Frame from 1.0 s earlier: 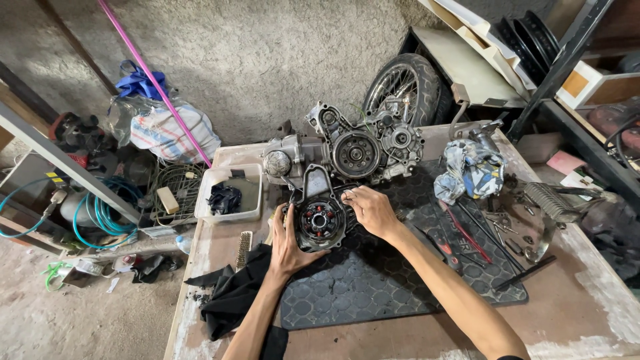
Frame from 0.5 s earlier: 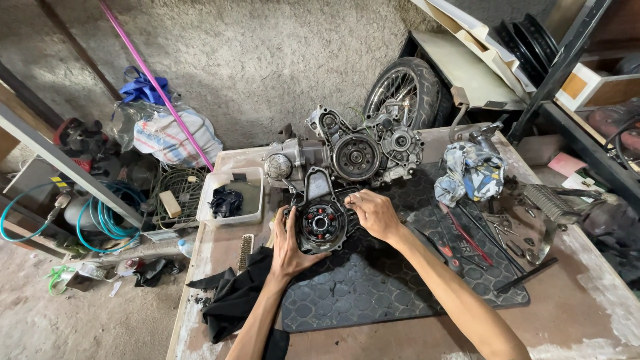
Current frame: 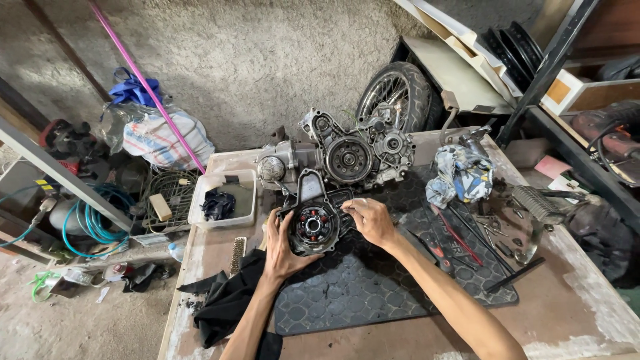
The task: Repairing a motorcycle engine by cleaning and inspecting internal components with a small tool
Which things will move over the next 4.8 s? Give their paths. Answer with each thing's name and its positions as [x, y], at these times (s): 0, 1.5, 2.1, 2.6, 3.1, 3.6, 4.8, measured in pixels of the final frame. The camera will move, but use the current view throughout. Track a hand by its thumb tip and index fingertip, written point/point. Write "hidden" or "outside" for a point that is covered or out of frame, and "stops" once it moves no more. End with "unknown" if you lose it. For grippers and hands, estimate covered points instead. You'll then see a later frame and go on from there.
small metal scissors: [346, 207] [347, 203] [349, 196] [354, 202] [357, 211] [367, 210] [374, 210]
right hand: [345, 207]/[343, 210] [344, 206]/[340, 208] [343, 207]/[342, 212] [343, 210]/[344, 214] [350, 215]/[351, 218] [359, 211]/[360, 215] [354, 215]/[356, 218]

